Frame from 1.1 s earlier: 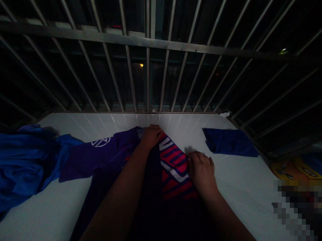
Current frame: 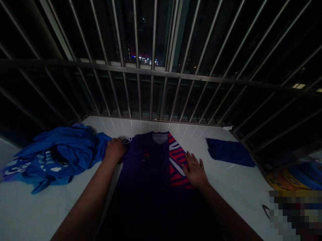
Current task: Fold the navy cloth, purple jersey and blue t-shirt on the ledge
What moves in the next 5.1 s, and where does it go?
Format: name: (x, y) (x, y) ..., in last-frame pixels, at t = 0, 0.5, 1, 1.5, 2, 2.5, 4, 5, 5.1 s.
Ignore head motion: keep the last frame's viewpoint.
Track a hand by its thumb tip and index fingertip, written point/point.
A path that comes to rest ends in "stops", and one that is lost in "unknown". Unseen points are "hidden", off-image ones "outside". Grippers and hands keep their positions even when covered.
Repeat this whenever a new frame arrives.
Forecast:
purple jersey with red-striped sleeve: (153, 184) (153, 186) (153, 187) (153, 187) (150, 184) (151, 184) (150, 187) (157, 194) (155, 195)
left hand: (128, 144)/(126, 142) (132, 157)/(137, 155) (99, 155)/(100, 150) (115, 163)/(118, 158) (110, 164)/(115, 155) (124, 166)/(124, 151) (122, 160)/(128, 161) (128, 159)/(128, 159) (133, 162)/(134, 159)
right hand: (183, 164)/(185, 154) (183, 164)/(185, 154) (183, 164)/(185, 154) (184, 156)/(184, 150) (145, 167)/(142, 169) (139, 157)/(138, 156) (128, 166)/(134, 160) (172, 180)/(172, 179) (172, 178)/(170, 178)

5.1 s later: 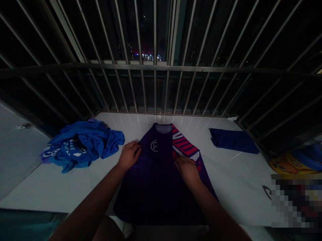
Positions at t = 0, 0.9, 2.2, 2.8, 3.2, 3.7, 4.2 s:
purple jersey with red-striped sleeve: (162, 177) (164, 166) (165, 177) (166, 179) (167, 180) (167, 186) (169, 179)
left hand: (141, 149)/(142, 147) (157, 125)/(154, 125) (153, 146)/(150, 138) (144, 139)/(143, 138) (141, 142)/(142, 143) (134, 164)/(139, 158) (148, 154)/(146, 144)
right hand: (176, 162)/(175, 163) (171, 124)/(174, 124) (181, 147)/(183, 139) (186, 141)/(185, 140) (196, 144)/(193, 144) (196, 176)/(190, 169) (184, 156)/(185, 147)

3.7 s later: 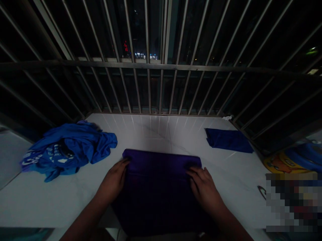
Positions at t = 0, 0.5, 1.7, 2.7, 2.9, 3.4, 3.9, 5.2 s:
purple jersey with red-striped sleeve: (161, 191) (163, 182) (162, 181) (164, 185) (165, 186) (162, 183) (165, 178) (160, 186)
left hand: (126, 168)/(132, 161) (142, 157)/(140, 147) (117, 186)/(114, 179) (137, 171)/(136, 159) (139, 170)/(138, 157) (129, 161)/(131, 152) (136, 151)/(135, 149) (130, 156)/(136, 149)
right hand: (191, 179)/(185, 171) (179, 158)/(180, 148) (178, 158)/(178, 147) (197, 184)/(200, 172) (190, 161)/(193, 150) (188, 153)/(189, 142) (187, 146)/(186, 144) (189, 161)/(187, 154)

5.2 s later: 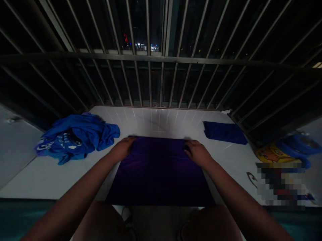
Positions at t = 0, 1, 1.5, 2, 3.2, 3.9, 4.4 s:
purple jersey with red-striped sleeve: (159, 171) (161, 166) (160, 172) (160, 174) (174, 173) (159, 176) (154, 176)
left hand: (132, 145)/(138, 139) (132, 144)/(130, 145) (118, 180)/(123, 180) (113, 190)/(123, 185) (128, 163)/(129, 156) (126, 161)/(129, 155) (125, 160)/(129, 156)
right hand: (186, 150)/(185, 144) (192, 143)/(190, 144) (202, 189)/(190, 185) (204, 194)/(196, 190) (210, 171)/(226, 169) (146, 186)/(144, 177) (136, 205)/(129, 194)

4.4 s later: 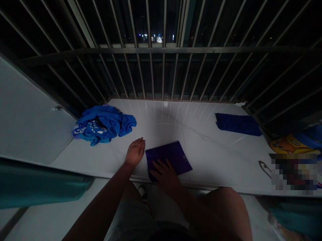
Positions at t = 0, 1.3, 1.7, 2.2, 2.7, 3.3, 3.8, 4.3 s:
purple jersey with red-striped sleeve: (169, 160) (176, 149) (182, 158) (178, 158) (210, 145) (228, 110) (238, 120) (239, 123)
left hand: (144, 145)/(146, 142) (145, 145)/(146, 142) (145, 145)/(146, 142) (144, 136)/(145, 137) (160, 136)/(151, 131) stops
right hand: (155, 180)/(149, 171) (177, 172)/(167, 162) (212, 162)/(208, 158) (191, 153)/(192, 153) (216, 134)/(215, 136) (235, 99)/(233, 100) (248, 111)/(252, 112) (199, 162)/(199, 152)

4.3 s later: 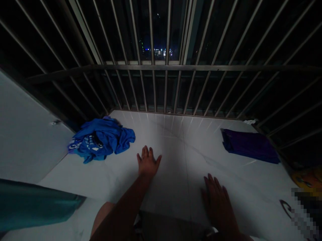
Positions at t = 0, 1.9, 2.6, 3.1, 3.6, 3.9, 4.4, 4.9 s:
blue t-shirt: (106, 134) (140, 220) (159, 160) (206, 156) (166, 177) (164, 175) (162, 177) (161, 180)
left hand: (160, 156)/(151, 148) outside (111, 139)/(108, 127) (107, 141)/(121, 133) (136, 184)/(143, 176) (138, 168)/(139, 161) (135, 166)/(132, 155) (119, 157)/(120, 153)
right hand: (203, 193)/(204, 180) outside/(139, 237) (217, 133)/(216, 133) outside/(275, 209) (185, 229)/(177, 216) (186, 190)/(186, 176) (191, 220)/(189, 205) (203, 208)/(202, 211)

